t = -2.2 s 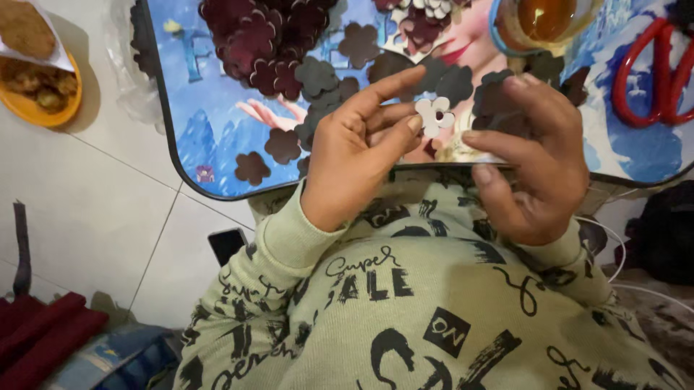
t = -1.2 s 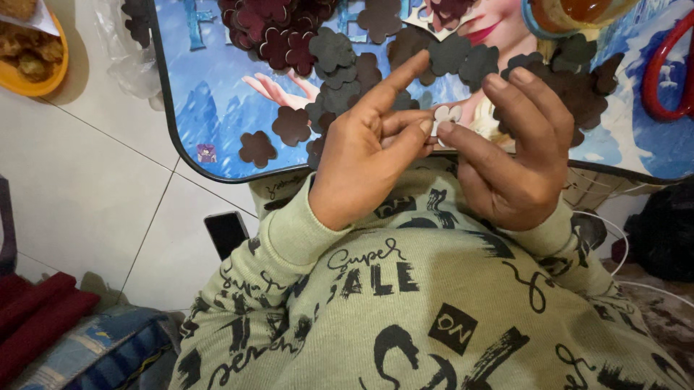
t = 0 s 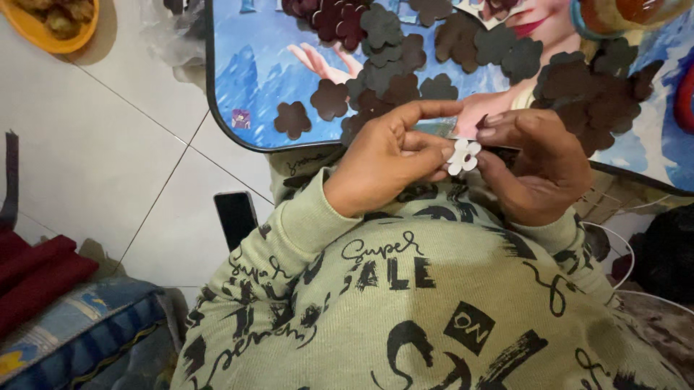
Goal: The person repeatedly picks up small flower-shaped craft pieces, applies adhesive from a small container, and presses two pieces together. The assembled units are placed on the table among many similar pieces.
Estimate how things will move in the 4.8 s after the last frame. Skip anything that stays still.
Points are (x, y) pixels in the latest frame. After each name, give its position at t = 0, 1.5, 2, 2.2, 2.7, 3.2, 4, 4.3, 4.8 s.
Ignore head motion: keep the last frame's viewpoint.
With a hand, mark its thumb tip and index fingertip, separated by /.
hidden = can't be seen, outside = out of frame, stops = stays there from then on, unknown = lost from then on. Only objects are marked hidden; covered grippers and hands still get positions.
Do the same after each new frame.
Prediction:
small maroon flower cutout with white back: (464, 156) (503, 128) (542, 127) (566, 128) (574, 134) (567, 127) (582, 117) (580, 114) (596, 111)
dark brown flower cutout: hidden hidden hidden hidden (534, 64) (514, 83) (513, 96) (503, 97) (538, 88)
left hand: (445, 149)/(459, 106) (379, 156)/(354, 117) (413, 99)/(413, 81) (496, 88)/(500, 63) (519, 79)/(512, 64) (507, 101)/(509, 86) (517, 76)/(522, 67) (484, 71)/(506, 49) (526, 94)/(551, 51)
right hand: (478, 154)/(525, 113) (524, 129)/(557, 93) (567, 130)/(605, 87) (589, 128)/(627, 79) (601, 130)/(643, 80) (597, 121)/(636, 70) (611, 115)/(656, 57) (610, 112)/(651, 59) (627, 110)/(666, 55)

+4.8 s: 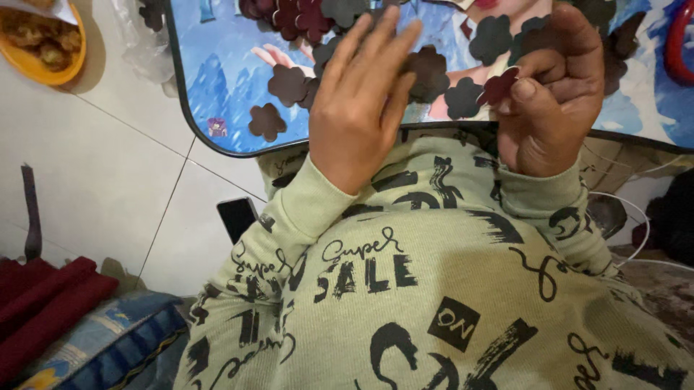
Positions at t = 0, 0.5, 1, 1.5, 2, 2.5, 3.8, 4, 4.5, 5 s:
small maroon flower cutout with white back: (499, 87) (519, 85) (497, 87) (503, 87) (499, 91) (496, 90) (438, 134) stops
dark brown flower cutout: hidden hidden hidden hidden hidden (411, 50) (434, 127) stops
left hand: (406, 82)/(411, 39) (453, 124)/(464, 101) (422, 95)/(432, 48) (420, 62)/(414, 41) (434, 72)/(435, 61) (398, 41)/(387, 36) (413, 131)/(424, 76) (413, 130)/(425, 75) (417, 122)/(425, 73) (426, 137)/(418, 75)
right hand: (522, 84)/(559, 21) (543, 87)/(586, 10) (520, 86)/(566, 16) (526, 87)/(575, 15) (522, 89)/(567, 23) (519, 85)/(564, 19) (459, 123)/(475, 58) (462, 125)/(479, 60) stops

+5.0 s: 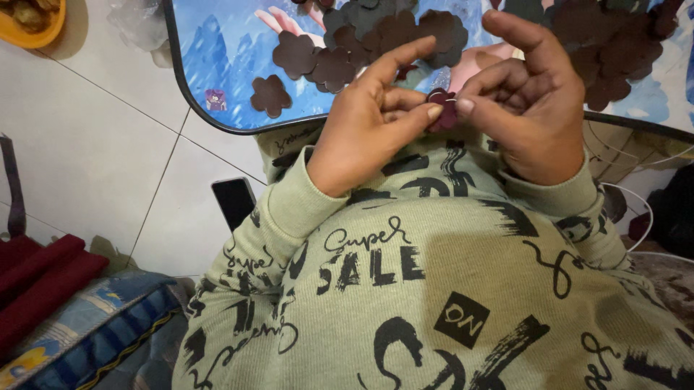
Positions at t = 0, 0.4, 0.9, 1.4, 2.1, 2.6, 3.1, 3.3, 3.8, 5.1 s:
small maroon flower cutout with white back: (444, 113) (444, 109) (450, 97) (447, 95) (447, 102) (440, 106) hidden hidden hidden hidden
dark brown flower cutout: (441, 107) (442, 105) (449, 93) (446, 92) (445, 97) (438, 102) hidden hidden hidden hidden
left hand: (433, 114)/(427, 45) (431, 111)/(428, 39) (440, 107)/(420, 27) (434, 106)/(408, 20) (439, 101)/(418, 22) (429, 100)/(413, 25) outside outside outside (478, 19)/outside
right hand: (467, 102)/(495, 25) (469, 96)/(496, 22) (475, 91)/(508, 19) (472, 88)/(504, 14) (466, 98)/(500, 21) (436, 132)/(481, 29) (458, 131)/(495, 38) (549, 92)/(583, 29) outside (578, 70)/(591, 45)

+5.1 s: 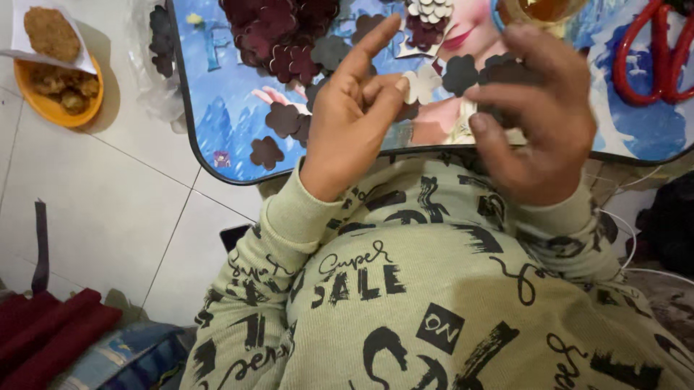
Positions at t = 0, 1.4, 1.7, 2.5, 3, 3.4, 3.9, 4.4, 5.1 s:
small maroon flower cutout with white back: (422, 85) (416, 143) (413, 151) (433, 133) (422, 143) (418, 144) (415, 146) (417, 145) (410, 141)
dark brown flower cutout: hidden hidden hidden (380, 64) (409, 137) (413, 139) (414, 141) (416, 141) (409, 138)
left hand: (404, 84)/(393, 21) (401, 132)/(401, 101) (393, 129)/(392, 111) (363, 64)/(353, 55) (390, 137)/(392, 95) (395, 141)/(392, 92) (394, 144)/(392, 88) (405, 144)/(391, 89) (403, 143)/(384, 86)
right hand: (477, 112)/(478, 95) (438, 135)/(454, 95) (438, 146)/(460, 101) (454, 132)/(471, 90) (446, 139)/(456, 95) (440, 139)/(449, 86) (439, 138)/(445, 85) (436, 136)/(443, 84) (442, 129)/(452, 80)

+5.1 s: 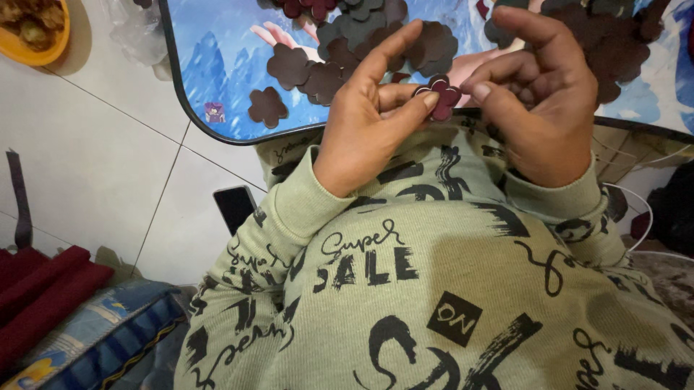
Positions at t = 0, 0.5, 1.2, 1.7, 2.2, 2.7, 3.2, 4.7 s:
left hand: (431, 101)/(413, 24) (434, 100)/(417, 21) (437, 102)/(416, 25) (419, 85)/(386, 11) unknown
right hand: (481, 86)/(504, 20) (461, 92)/(488, 20) (449, 111)/(478, 31) (455, 109)/(489, 31) (471, 89)/(504, 22) (502, 72)/(539, 8) outside (519, 65)/(510, 35)

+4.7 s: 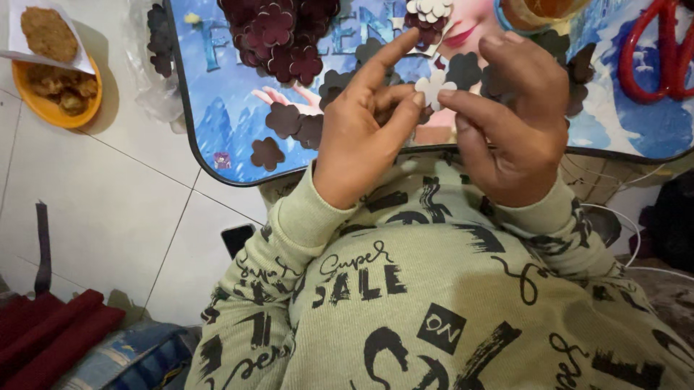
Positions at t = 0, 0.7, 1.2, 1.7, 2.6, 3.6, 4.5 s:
small maroon flower cutout with white back: (435, 91) (431, 99) (430, 119) (417, 158) (423, 143) (433, 122) (443, 118)
left hand: (419, 100)/(409, 34) (416, 110)/(401, 38) (409, 126)/(397, 55) (400, 156)/(401, 121) (372, 74)/(360, 56) (263, 31)/(276, 27) (341, 107)/(334, 79)
right hand: (465, 111)/(452, 91) (456, 112)/(438, 91) (471, 109)/(474, 82) (435, 152)/(451, 114) (442, 142)/(458, 104) (454, 117)/(481, 75) (464, 115)/(495, 73)

